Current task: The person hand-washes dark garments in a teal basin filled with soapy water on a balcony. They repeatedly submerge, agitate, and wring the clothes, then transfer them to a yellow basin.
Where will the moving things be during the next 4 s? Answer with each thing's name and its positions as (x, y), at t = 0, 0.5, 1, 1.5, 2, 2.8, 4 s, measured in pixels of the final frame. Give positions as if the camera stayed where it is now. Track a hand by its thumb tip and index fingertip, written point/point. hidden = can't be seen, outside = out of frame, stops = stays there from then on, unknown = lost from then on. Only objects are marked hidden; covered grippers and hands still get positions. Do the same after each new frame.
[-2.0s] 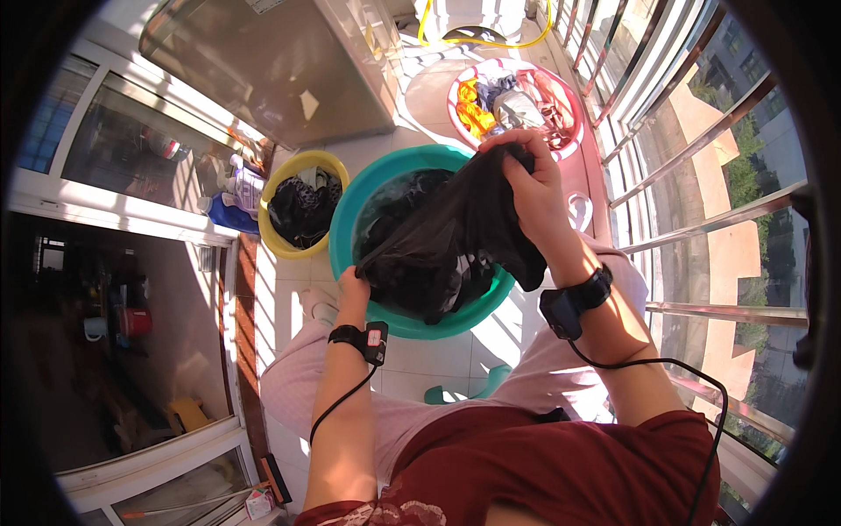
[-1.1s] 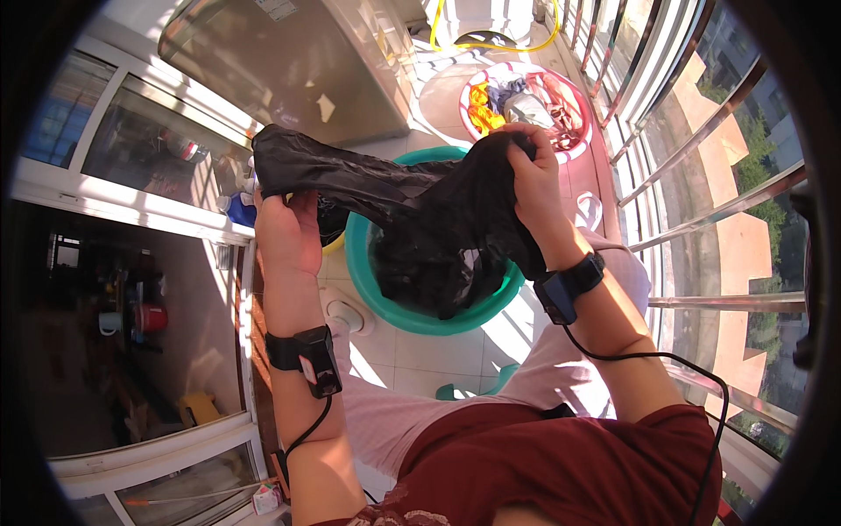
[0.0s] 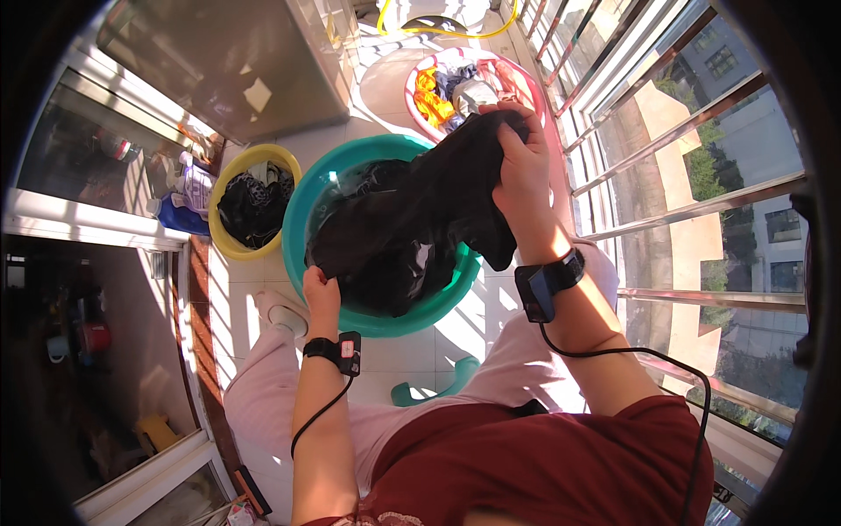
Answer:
black garment: (420, 210) (410, 223) (427, 233) (347, 256) (379, 262) (377, 267) (349, 251)
left hand: (336, 276)/(327, 279) (486, 260)/(459, 242) (357, 285)/(363, 267) (207, 273)/(217, 259) (291, 307)/(315, 285) (306, 325)/(307, 320) (231, 262)/(228, 251)
right hand: (498, 119)/(500, 104) (443, 160)/(439, 145) (459, 153)/(447, 144) (452, 181)/(432, 175) (436, 188)/(423, 188) (439, 196)/(429, 202) (425, 147)/(435, 131)

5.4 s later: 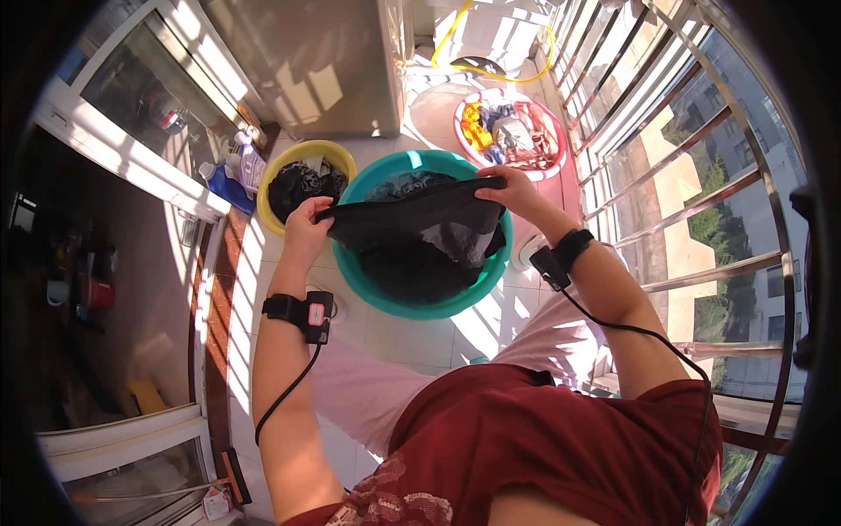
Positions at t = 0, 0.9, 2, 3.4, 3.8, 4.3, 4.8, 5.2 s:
black garment: (418, 234) (431, 240) (431, 248) (435, 233) (421, 232) (390, 234) (392, 232) (382, 173)
left hand: (332, 218)/(330, 198) (194, 285)/(270, 267) outside (379, 213)/(391, 232) (384, 215)/(392, 231) (355, 207)/(367, 232) (394, 243)/(388, 237) (428, 243)/(355, 193)
right hand: (476, 194)/(478, 176) (482, 209)/(488, 204) (467, 220)/(473, 216) (390, 229)/(395, 231) (368, 231)/(380, 241) (389, 209)/(388, 201) (408, 260)/(391, 219) (353, 132)/(373, 109)

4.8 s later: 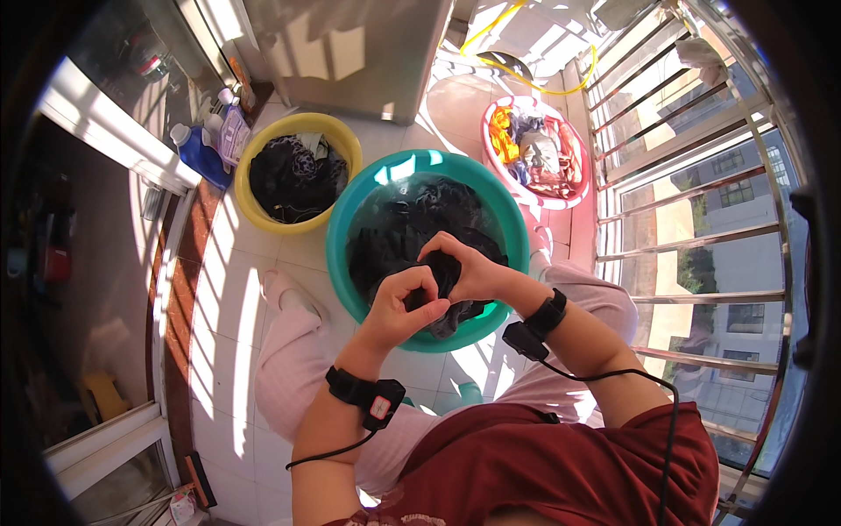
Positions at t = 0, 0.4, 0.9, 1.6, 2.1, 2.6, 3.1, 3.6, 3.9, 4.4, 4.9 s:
black garment: (431, 279) (453, 218) (411, 213) (446, 270) (480, 222) (478, 231) (484, 209) (416, 245) (413, 272) (411, 288) (411, 297)
left hand: (443, 304)/(432, 292) (465, 291)/(387, 217) (495, 317)/(491, 275) (426, 267)/(434, 244) (496, 130)/(483, 99) (487, 180)/(488, 159) (438, 134)/(455, 130) (382, 210)/(405, 223) (391, 293)/(363, 264) (380, 299)/(366, 276) (386, 303)/(376, 290)
right hand: (439, 309)/(425, 255) (472, 181)/(505, 147) (361, 91)/(413, 61) (500, 240)/(479, 242) (488, 287)/(507, 243) (449, 309)/(509, 217) (492, 253)/(510, 203) (423, 272)/(429, 249) (415, 340)/(402, 308) (437, 339)/(418, 313) (429, 339)/(423, 326)

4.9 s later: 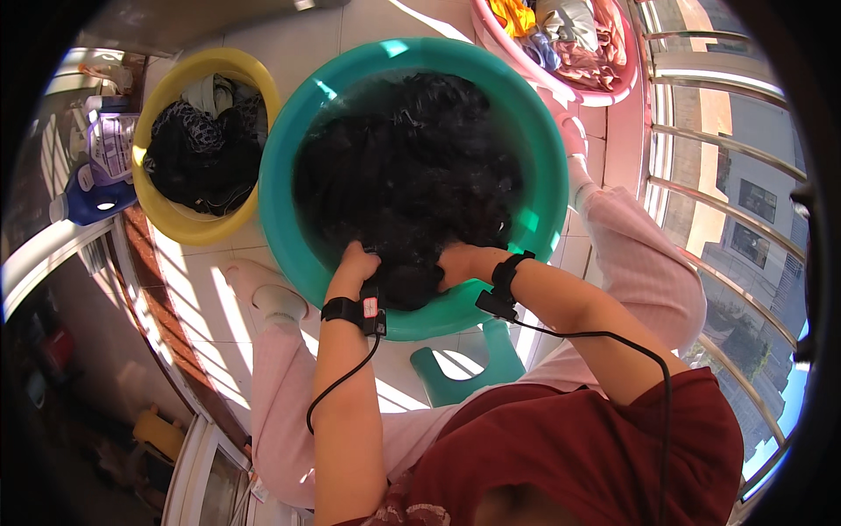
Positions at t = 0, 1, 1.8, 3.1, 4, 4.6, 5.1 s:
black garment: (407, 237) (356, 208) (408, 219) (383, 277) (453, 275) (440, 285) (399, 237)
left hand: (378, 256)/(362, 236) (325, 235)/(291, 183) (395, 263)/(390, 242) (377, 297)/(340, 246) (445, 334)/(472, 306) (430, 343)/(471, 327) (414, 302)/(436, 288)
right hand: (440, 289)/(429, 268) (388, 280)/(377, 248) (444, 270)/(422, 250) (397, 272)/(376, 238) (478, 222)/(420, 222) (444, 278)/(435, 257) (440, 252)/(449, 212)

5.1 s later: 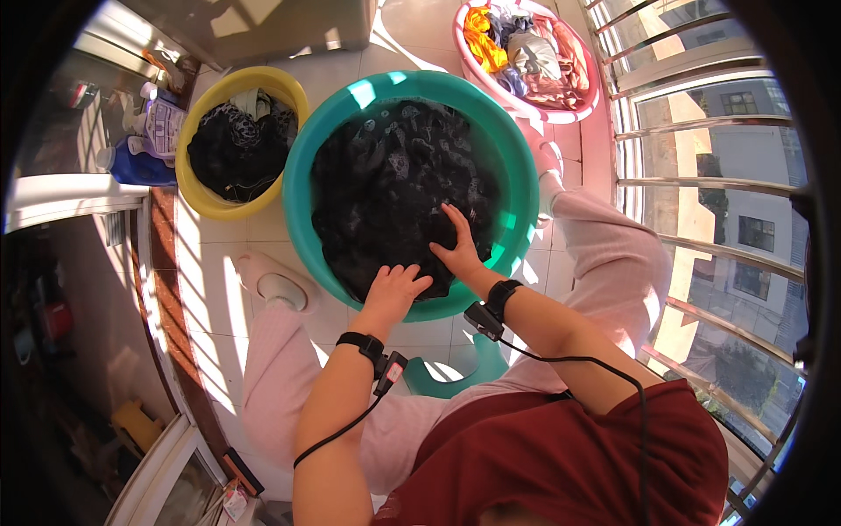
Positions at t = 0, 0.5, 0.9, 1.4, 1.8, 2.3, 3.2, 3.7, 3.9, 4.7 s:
black garment: (394, 230) (402, 230) (406, 232) (403, 227) (403, 236) (399, 229) (413, 226) (409, 233) (406, 226) (408, 233)
left hand: (405, 294)/(425, 281) (397, 280)/(407, 272) (377, 265)/(402, 235) (354, 258)/(369, 210) (392, 290)/(382, 251) (389, 254)/(373, 244) (404, 232)/(418, 227) (395, 249)/(403, 263) (392, 240)/(407, 248) (391, 249)/(410, 246)
right hand: (430, 247)/(436, 207) (414, 275)/(418, 260) (426, 215)/(410, 232) (435, 196)/(437, 192) (428, 274)/(425, 252) (428, 257)/(427, 248) (413, 218)/(424, 217) (428, 256)/(432, 245) (420, 240)/(429, 237) (424, 270)/(423, 241)

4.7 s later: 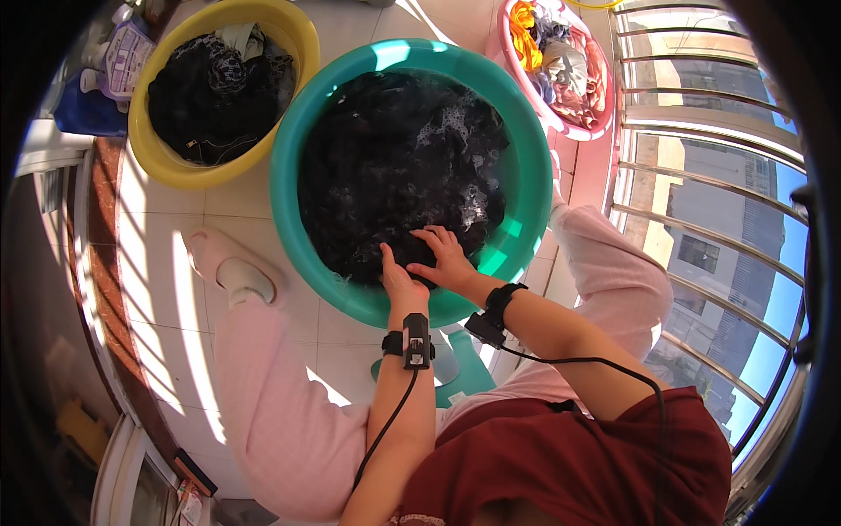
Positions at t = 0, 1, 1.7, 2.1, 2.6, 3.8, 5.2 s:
black garment: (401, 224) (411, 227) (419, 237) (413, 233) (395, 223) (405, 213) (429, 224)
left hand: (383, 241)/(399, 238) (405, 233)/(416, 228) (394, 228)/(412, 229) (413, 240)/(416, 237) (400, 246)/(394, 256) (391, 238)/(405, 241) (390, 214)/(416, 210)
right hand: (414, 267)/(416, 234) (444, 229)/(440, 211) (438, 286)/(430, 260) (423, 242)/(421, 232) (410, 245)/(399, 225) (410, 253)/(405, 224) (440, 278)/(434, 255)

